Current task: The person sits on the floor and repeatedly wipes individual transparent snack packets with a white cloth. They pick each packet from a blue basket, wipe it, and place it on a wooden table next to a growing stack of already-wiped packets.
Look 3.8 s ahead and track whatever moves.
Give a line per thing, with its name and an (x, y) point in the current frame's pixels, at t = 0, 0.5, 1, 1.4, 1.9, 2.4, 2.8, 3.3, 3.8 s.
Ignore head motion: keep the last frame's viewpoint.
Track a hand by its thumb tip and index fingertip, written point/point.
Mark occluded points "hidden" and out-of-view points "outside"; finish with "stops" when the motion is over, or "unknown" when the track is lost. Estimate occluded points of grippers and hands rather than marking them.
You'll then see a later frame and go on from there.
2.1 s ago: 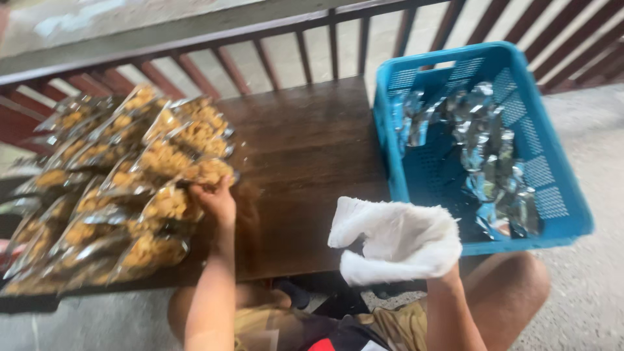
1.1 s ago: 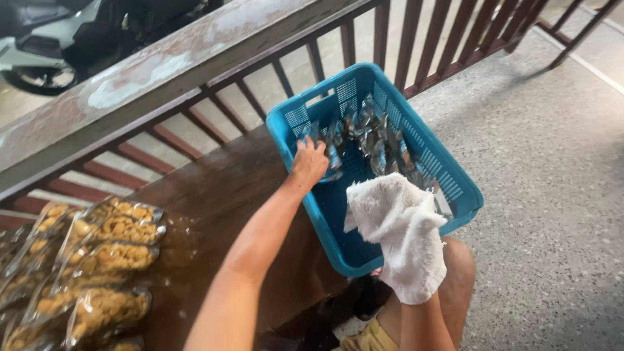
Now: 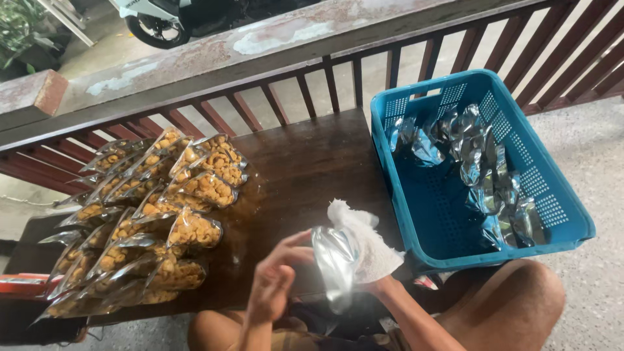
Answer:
white cloth: (367, 244) (357, 258) (354, 250) (369, 251) (363, 255) (359, 257) (354, 257) (355, 259) (357, 254)
clear and foil snack packet: (334, 263) (318, 264) (327, 274) (322, 256) (323, 253) (326, 246) (318, 249) (322, 252) (313, 253)
left hand: (304, 272)/(312, 250) (317, 266)/(308, 248) (339, 274)/(326, 252) (317, 242)/(320, 234) (314, 236)/(315, 230) (325, 239)/(328, 243) (323, 237)/(326, 240) (328, 248)/(324, 248) (327, 245)/(322, 247)
right hand: (330, 270)/(331, 239) (343, 278)/(337, 248) (339, 274)/(338, 256) (351, 259)/(350, 261) (348, 253)/(346, 246) (347, 258)/(340, 252) (340, 270)/(334, 267) (348, 265)/(345, 259) (346, 253)/(342, 247)

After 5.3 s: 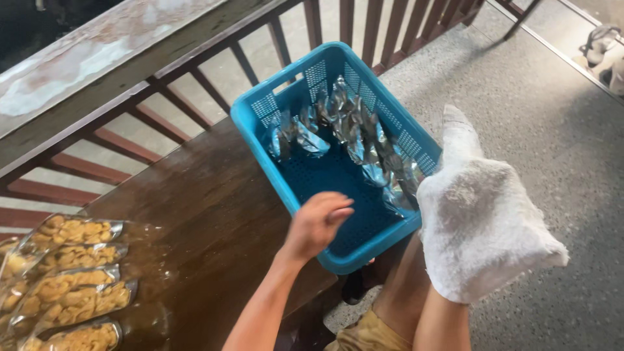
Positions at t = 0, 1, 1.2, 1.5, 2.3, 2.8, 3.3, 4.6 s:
white cloth: (483, 219) (307, 277) (268, 281) (259, 287) (258, 290) (288, 283) (276, 279) (285, 285)
clear and foil snack packet: (398, 198) (259, 253) (238, 301) (232, 315) (238, 322) (246, 308) (230, 291) (234, 313)
left hand: (345, 214)/(345, 206) (277, 308)/(274, 311) (242, 322)/(242, 329) (229, 340)/(233, 340) (252, 326)/(228, 309) (263, 308)/(244, 290) (225, 301)/(225, 297) (251, 299)/(242, 291)
right hand: (469, 207)/(462, 173) (227, 284)/(239, 234) (193, 319)/(199, 279) (216, 321)/(218, 282) (245, 317)/(236, 311) (271, 292)/(257, 282) (268, 290)/(254, 280) (270, 292)/(267, 286)

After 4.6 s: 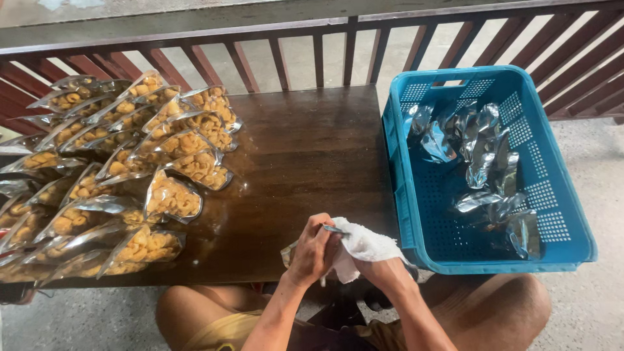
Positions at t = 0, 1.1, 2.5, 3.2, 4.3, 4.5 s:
white cloth: (364, 246) (493, 259) (446, 222) (364, 232) (344, 251) (361, 244)
clear and foil snack packet: (317, 242) (214, 162) (213, 156) stops
clear and foil snack packet: (477, 202) (477, 202) (418, 184) (334, 228) (312, 262) (322, 258)
left hand: (337, 239)/(334, 228) (187, 200)/(194, 198) (412, 232)/(404, 233) (328, 245)/(327, 245) (327, 268)/(316, 246) (338, 268)/(318, 248)
right hand: (349, 244)/(346, 237) (522, 224)/(544, 206) (399, 222)/(420, 201) (326, 227)/(335, 204) (342, 263)/(339, 244) (341, 259)/(340, 242)

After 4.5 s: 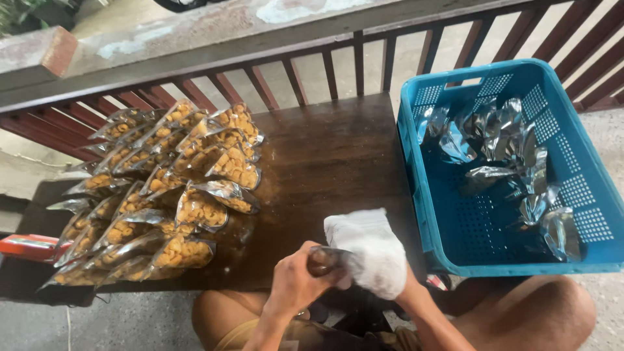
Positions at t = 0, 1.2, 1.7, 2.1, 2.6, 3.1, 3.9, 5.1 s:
white cloth: (371, 249) (365, 267) (376, 266) (386, 268) (382, 264) (374, 257) (341, 278) (574, 226)
clear and foil snack packet: (331, 261) (319, 243) (328, 246) (334, 248) (330, 242) (317, 253) (266, 260) hidden
clear and foil snack packet: (455, 143) (455, 143) (455, 143) (455, 143) (455, 143) (455, 143) (455, 143) (438, 146)
left hand: (344, 270)/(325, 252) (328, 243)/(329, 239) (339, 247)/(339, 245) (350, 254)/(343, 244) (345, 247)/(342, 242) (338, 249)/(339, 246) (295, 264)/(277, 250) (429, 144)/(428, 138)
right hand: (351, 263)/(350, 247) (338, 271)/(337, 246) (367, 272)/(366, 257) (384, 270)/(385, 254) (376, 269)/(378, 251) (359, 267)/(355, 250) (333, 280)/(335, 253) (559, 214)/(579, 188)

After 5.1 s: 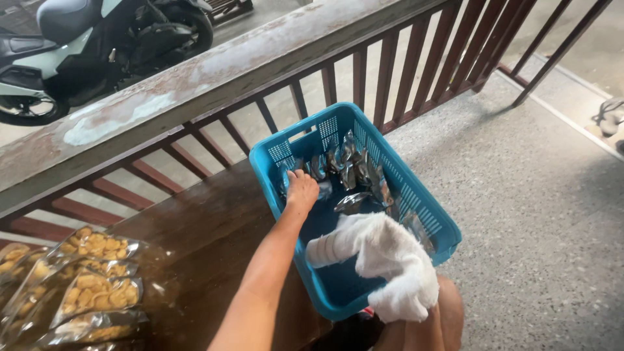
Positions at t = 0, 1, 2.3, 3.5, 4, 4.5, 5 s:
white cloth: (382, 261) (237, 329) (239, 341) (270, 341) (271, 334) (270, 327) (271, 325)
clear and foil snack packet: (318, 187) outside outside outside outside outside outside
left hand: (311, 188)/(310, 181) outside outside (218, 333)/(222, 331) (244, 328)/(240, 322) (246, 330)/(244, 324) (241, 336)/(238, 329)
right hand: (370, 255)/(377, 226) (208, 345)/(207, 310) outside/(216, 346) outside/(242, 343) (253, 350)/(246, 327) (256, 337)/(254, 324) (247, 342)/(252, 326)

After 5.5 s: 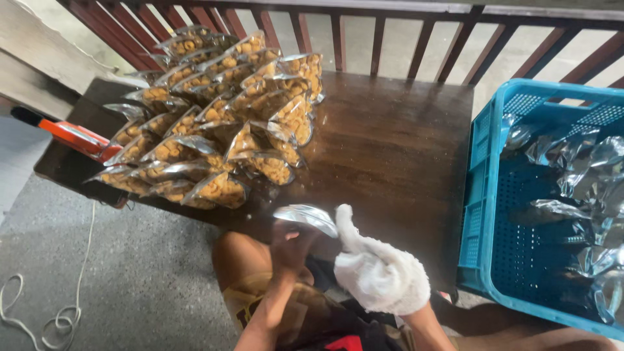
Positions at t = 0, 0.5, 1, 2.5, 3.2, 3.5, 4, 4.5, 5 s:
white cloth: (378, 270) (533, 281) outside (443, 248) (439, 265) (440, 253) (429, 256) (427, 260) (423, 262)
clear and foil snack packet: (304, 222) (265, 176) (283, 180) stops
clear and foil snack packet: (552, 212) (552, 212) (585, 211) (412, 240) (379, 242) (384, 248) (381, 237) (377, 247) (375, 251)
left hand: (315, 231)/(293, 215) (272, 191)/(255, 193) (564, 206)/(577, 200) (409, 252)/(412, 257) (390, 255)/(380, 219) (395, 259)/(389, 228) (380, 241)/(380, 216) (365, 238)/(378, 227) (377, 223)/(376, 216)
right hand: (371, 273)/(369, 248) (568, 299)/(565, 265) outside (413, 239)/(435, 209) (409, 267)/(415, 240) (402, 256)/(403, 243) (404, 260)/(403, 237) (406, 264)/(412, 248) (395, 262)/(399, 233)

